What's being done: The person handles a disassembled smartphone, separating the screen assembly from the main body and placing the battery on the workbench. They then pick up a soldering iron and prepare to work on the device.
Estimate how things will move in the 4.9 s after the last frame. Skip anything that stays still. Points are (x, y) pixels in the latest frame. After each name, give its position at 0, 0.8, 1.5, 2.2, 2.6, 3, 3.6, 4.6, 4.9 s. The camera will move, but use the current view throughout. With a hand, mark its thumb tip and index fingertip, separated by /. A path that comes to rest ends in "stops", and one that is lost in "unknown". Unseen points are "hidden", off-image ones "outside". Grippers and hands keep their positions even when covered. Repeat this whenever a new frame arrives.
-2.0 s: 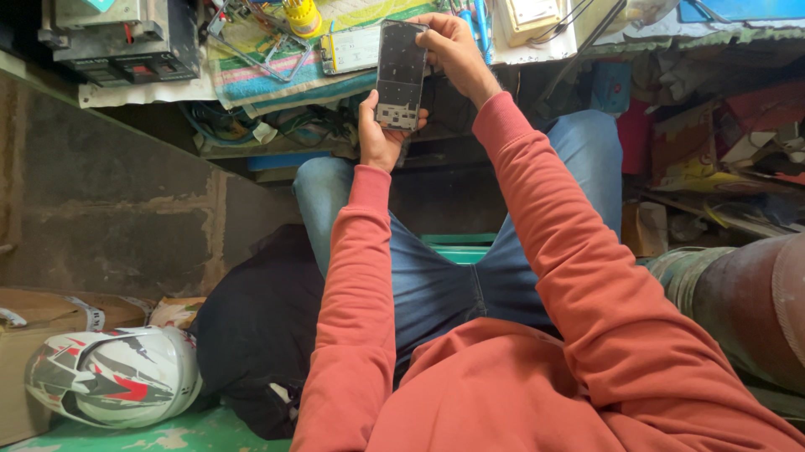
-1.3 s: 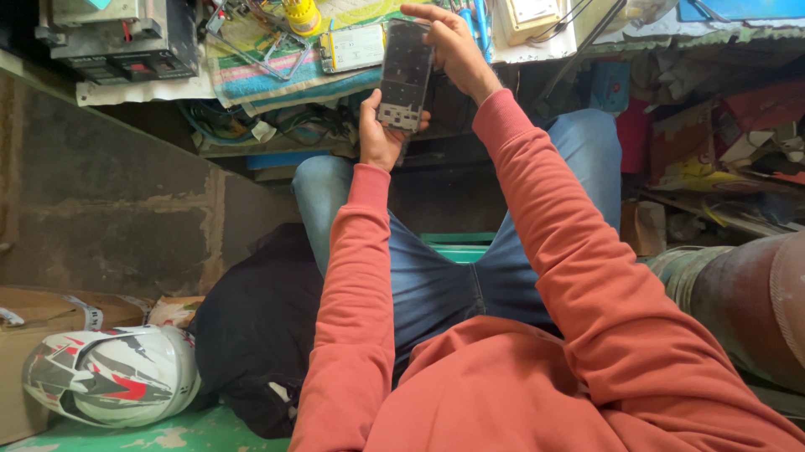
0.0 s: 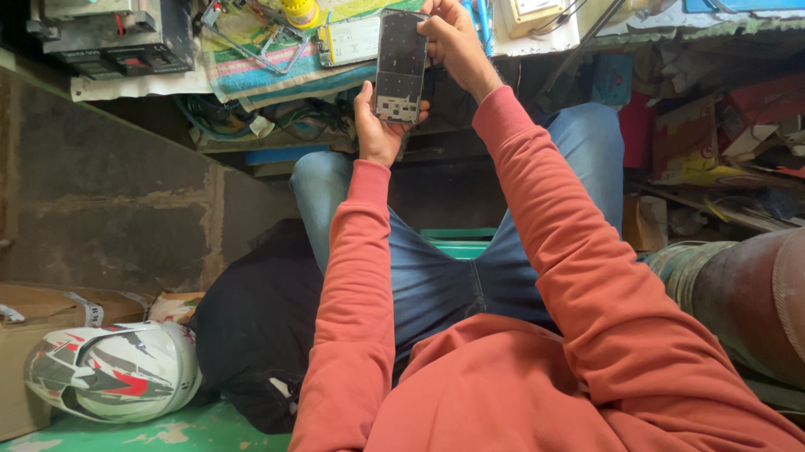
disassembled smartphone with dark front: (400, 67) (400, 65) (398, 65) (393, 55) (397, 49) (396, 45) (386, 49) stops
left hand: (360, 65)/(408, 62) (361, 64)/(410, 60) (363, 65)/(409, 60) (420, 74)/(367, 33) (405, 76)/(401, 60) (409, 75)/(401, 58) (406, 73)/(386, 61) (405, 70)/(380, 56) (404, 71)/(377, 52)
right hand: (409, 8)/outside (407, 7)/outside (403, 6)/outside (387, 28)/(383, 29) (395, 3)/(387, 7) (387, 15)/(383, 18) (377, 41)/(373, 27) stops

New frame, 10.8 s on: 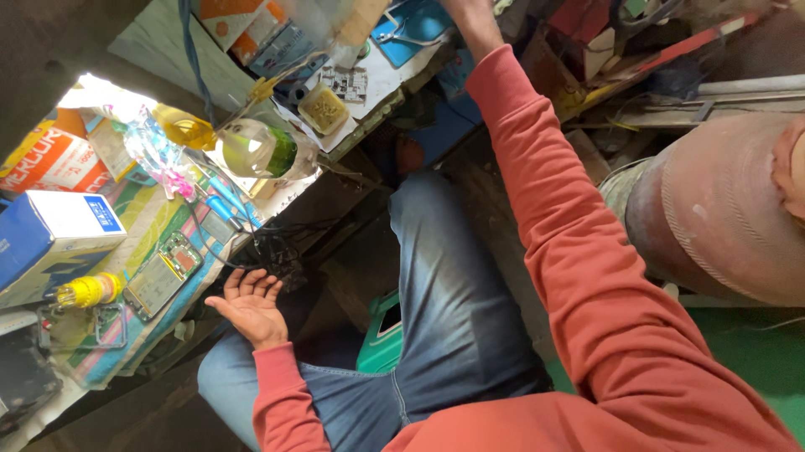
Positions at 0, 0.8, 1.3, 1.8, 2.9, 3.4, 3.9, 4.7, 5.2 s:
gray plastic phone frame: (93, 326) (93, 326) (93, 326) (93, 326) (93, 326) (93, 326) (108, 329) (64, 345) hidden
left hand: (202, 301)/(241, 266) (204, 299)/(243, 265) (215, 295)/(250, 260) (229, 282)/(261, 246) (154, 319)/(148, 295) unknown

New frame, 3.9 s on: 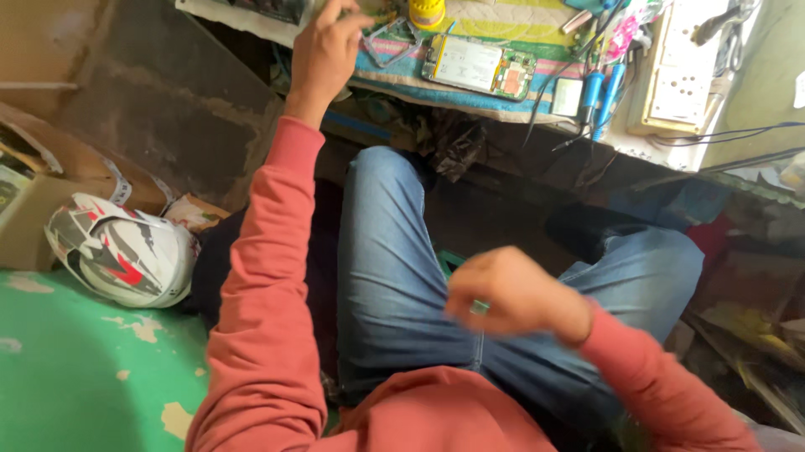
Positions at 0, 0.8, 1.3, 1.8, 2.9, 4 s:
opened smartphone with green circuit board: (478, 68) (478, 68) (478, 68) (478, 68) (532, 51) (583, 53)
gray plastic phone frame: (387, 43) (387, 18) hidden hidden hidden hidden
right hand: (463, 317)/(464, 312) (497, 239)/(518, 236) (498, 237)/(517, 233) (497, 237)/(514, 233) (496, 238)/(512, 232) (559, 173)/(567, 178)

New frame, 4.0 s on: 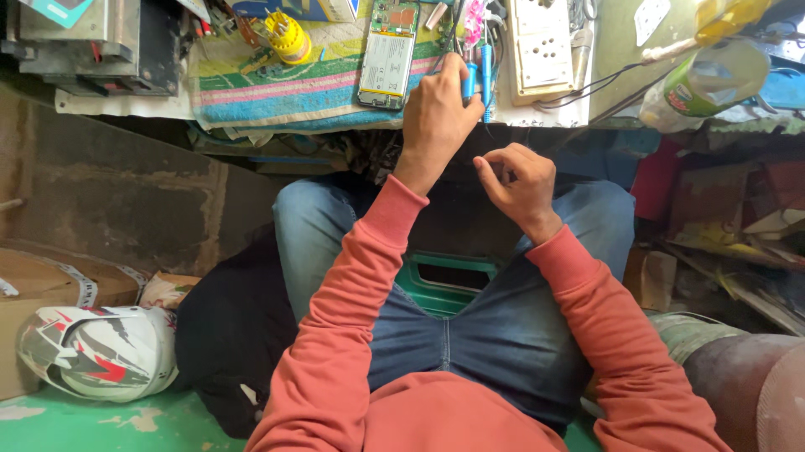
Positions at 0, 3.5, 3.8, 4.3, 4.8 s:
blue-handled soldering iron: (468, 80) (468, 127) (438, 131) (427, 122) (434, 112)
right hand: (477, 158)/(486, 160) (462, 156)/(459, 136) (441, 157)/(437, 133) (480, 91)/(491, 81) (488, 95)/(499, 81)

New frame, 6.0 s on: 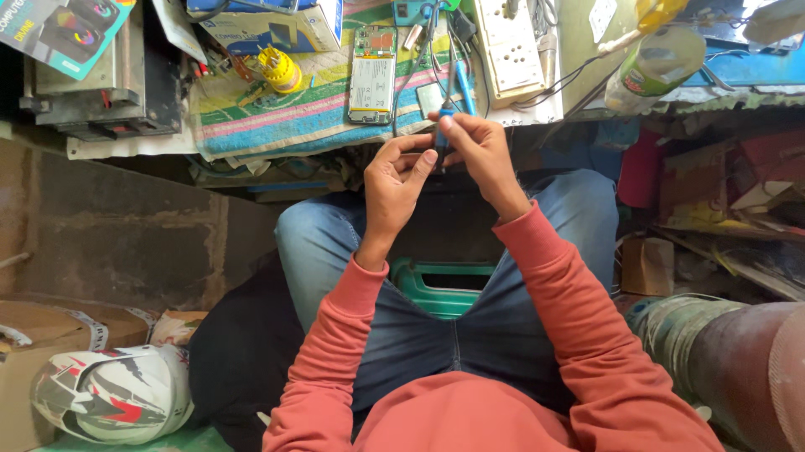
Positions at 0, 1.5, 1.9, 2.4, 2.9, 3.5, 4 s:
blue-handled soldering iron: (443, 128) (404, 156) (421, 172) (476, 146) (531, 225) (568, 376) (561, 383)
left hand: (432, 154)/(426, 137) (391, 162)/(392, 160) (410, 183)/(416, 178) (375, 144)/(374, 143) (347, 138)/(351, 139) (330, 142)/(335, 144) (337, 144)/(341, 146)
right hand: (447, 123)/(433, 119) (396, 240)/(416, 242) (436, 179)/(415, 148) (463, 140)/(471, 132) (535, 242)/(532, 204) (603, 373)/(589, 355) (626, 373)/(596, 361)

